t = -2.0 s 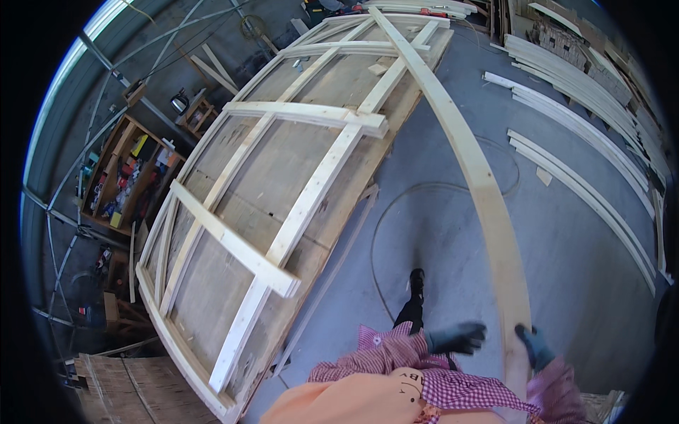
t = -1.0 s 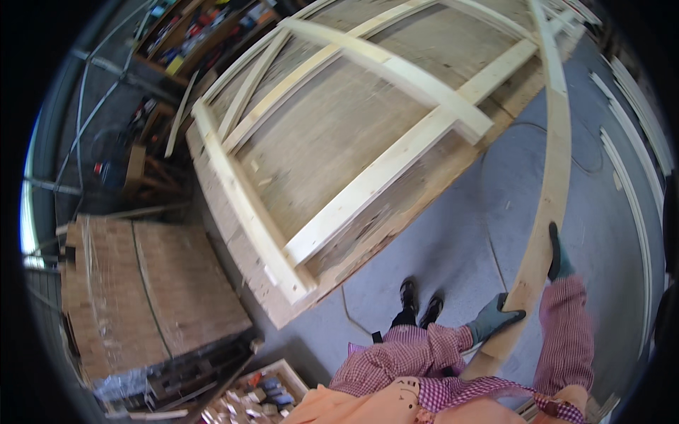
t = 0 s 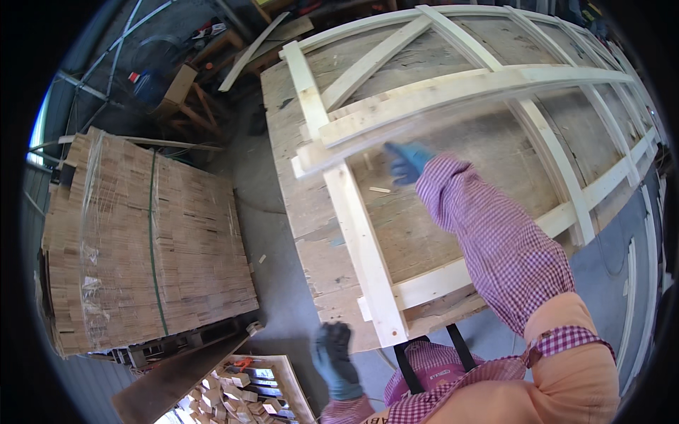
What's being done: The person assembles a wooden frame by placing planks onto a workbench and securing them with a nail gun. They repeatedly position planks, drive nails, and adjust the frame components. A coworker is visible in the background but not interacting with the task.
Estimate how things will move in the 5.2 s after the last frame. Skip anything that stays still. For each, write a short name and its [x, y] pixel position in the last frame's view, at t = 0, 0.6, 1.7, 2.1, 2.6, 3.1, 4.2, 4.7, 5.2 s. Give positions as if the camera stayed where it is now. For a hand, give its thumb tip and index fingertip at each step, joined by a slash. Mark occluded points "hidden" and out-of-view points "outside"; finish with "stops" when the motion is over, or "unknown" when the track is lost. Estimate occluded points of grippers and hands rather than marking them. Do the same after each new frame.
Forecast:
long pale wooden plank with seams: [509, 85] [509, 85] [509, 85] [509, 85] [590, 71] [578, 76] [600, 91] [623, 90] hidden
left hand: [322, 338]/[325, 323] [583, 303]/[581, 294] [636, 172]/[633, 163] [618, 158]/[609, 152] [616, 163]/[607, 159] [619, 167]/[611, 163] [616, 133]/[607, 139] [609, 93]/[602, 89] unknown
right hand: [387, 140]/[387, 152] [597, 343]/[593, 340] [642, 216]/[641, 215] [637, 132]/[634, 128] [609, 86]/[604, 77] [601, 82]/[591, 68] [610, 91]/[604, 82] [631, 87]/[630, 78] unknown

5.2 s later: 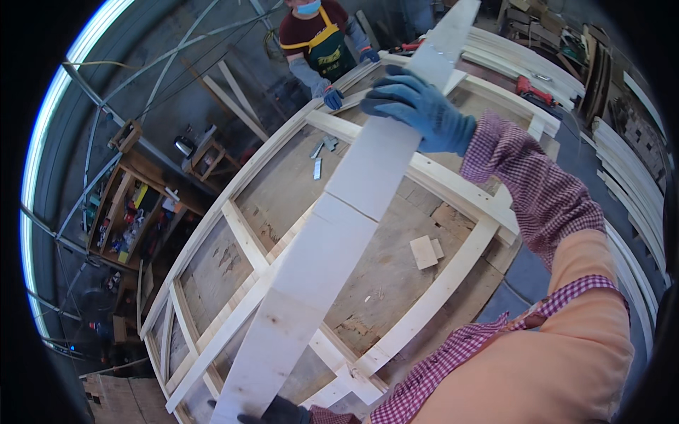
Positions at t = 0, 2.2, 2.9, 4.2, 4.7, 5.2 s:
long pale wooden plank with seams: [345, 217] outside [197, 303] [325, 317] [330, 296] [335, 298]
long pale wooden plank with knots: [249, 304] [249, 304] [249, 304] [249, 304] [249, 304] [247, 276]

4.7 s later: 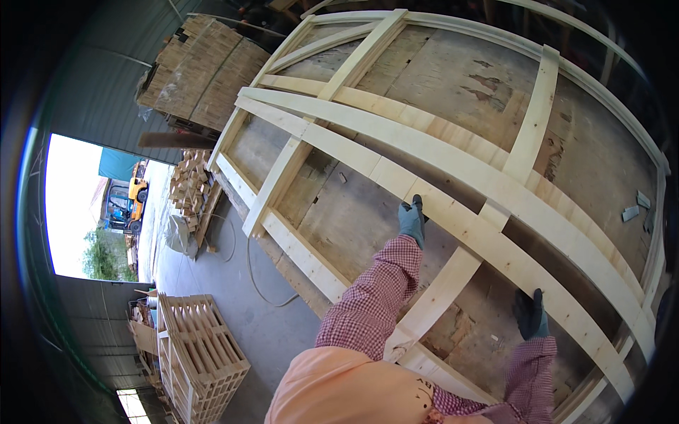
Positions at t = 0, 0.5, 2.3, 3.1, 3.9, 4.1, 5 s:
long pale wooden plank with seams: [483, 240] [480, 235] [437, 360] [483, 386] [512, 378] [516, 382] [469, 373]
long pale wooden plank with knots: [515, 197] [515, 197] [591, 261] stops
left hand: [418, 194]/[416, 198] [416, 191]/[415, 194] [353, 285]/[359, 277] [448, 402]/[482, 388] [458, 385]/[485, 366] [458, 388]/[486, 370] outside
right hand: [538, 294]/[527, 293] [585, 272]/[597, 234] [482, 420]/[505, 411] [502, 387]/[504, 384] outside outside unknown

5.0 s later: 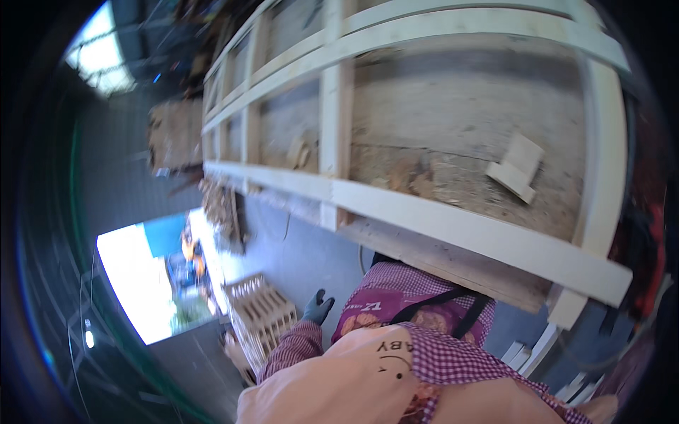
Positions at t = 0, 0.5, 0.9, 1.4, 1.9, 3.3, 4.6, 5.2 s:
long pale wooden plank with seams: [308, 184] [308, 184] [308, 184] [302, 172] [295, 177] [303, 189] stops
metal hand stapler: hidden hidden hidden [249, 210] [265, 186] [254, 175] [267, 178] [268, 181]
left hand: [338, 298]/[328, 289] [348, 282]/[343, 276] [284, 200]/[296, 198] [290, 180]/[295, 183] [280, 186]/[277, 184] [280, 230]/[303, 213] [295, 220]/[307, 211] [292, 237]/[310, 214]
right hand: [654, 268]/[661, 267] [644, 300]/[647, 295] [589, 303]/[594, 284] [297, 228]/[302, 227] [319, 199]/[324, 190] [283, 195]/[293, 195] [288, 192]/[300, 194] [283, 196]/[297, 198]

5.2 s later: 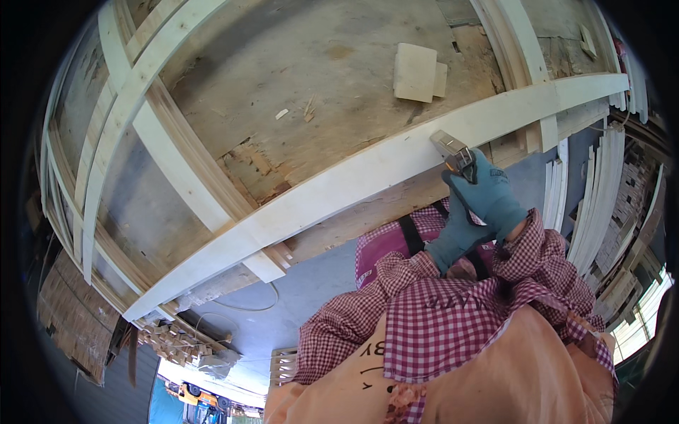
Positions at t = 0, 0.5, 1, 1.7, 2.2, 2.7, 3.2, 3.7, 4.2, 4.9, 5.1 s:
long pale wooden plank with seams: [355, 178] [355, 178] [355, 178] [355, 178] [355, 178] [355, 178] [355, 178] [355, 178] [344, 185] [348, 206] [350, 207]
metal hand stapler: [454, 154] [459, 149] [456, 149] [447, 173] [435, 176] [411, 168] [415, 159] [404, 168] [465, 165] [442, 173] [441, 172]
left hand: [496, 224]/[465, 177] [509, 212]/[485, 175] [491, 207]/[475, 176] [490, 213]/[478, 191] [486, 219]/[466, 188] [467, 208]/[444, 181] [468, 196]/[455, 175] [454, 211]/[452, 193] [403, 159]/[370, 133] [413, 161]/[378, 148] [412, 160]/[379, 149]
right hand: [446, 176]/[462, 161] [454, 166]/[470, 157] [449, 167]/[464, 158] [449, 192]/[459, 181] [428, 202]/[441, 184] [405, 198]/[426, 181] [401, 187]/[433, 168] [409, 191]/[425, 176] [470, 189]/[472, 164] [463, 179]/[462, 159] [462, 178]/[462, 160]

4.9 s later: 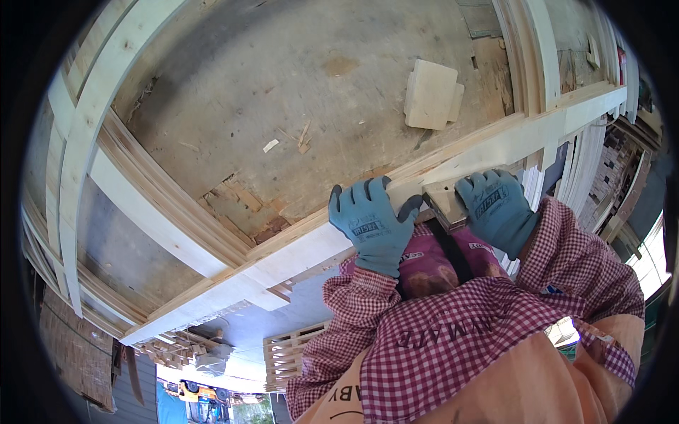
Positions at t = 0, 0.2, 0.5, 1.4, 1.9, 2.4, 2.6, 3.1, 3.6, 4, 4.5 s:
long pale wooden plank with seams: [345, 228] [347, 229] [344, 232] [337, 212] [325, 205] [386, 215] [386, 215] [362, 202] [359, 203] [361, 159] [355, 146]
metal hand stapler: [448, 205] [447, 204] [448, 204] [449, 175] [447, 169] [482, 228] [474, 239] [465, 234] [435, 234] [418, 236] [412, 245]
left hand: [421, 197]/[384, 182] [420, 196]/[384, 183] [422, 197]/[387, 181] [413, 185]/[381, 168] [407, 178]/[369, 160] [413, 171]/[381, 142] [407, 166]/[384, 142] [395, 152]/[369, 151] [398, 145]/[372, 147] [371, 122]/[339, 114] [344, 172]/[334, 119]
right hand: [469, 212]/[469, 191] [468, 212]/[469, 193] [470, 216]/[469, 192] [473, 188]/[473, 168] [464, 189]/[468, 165] [481, 246]/[486, 230] [477, 253]/[483, 239] [469, 252]/[474, 233] [437, 251]/[442, 234] [419, 253]/[424, 239] [410, 259]/[414, 249]

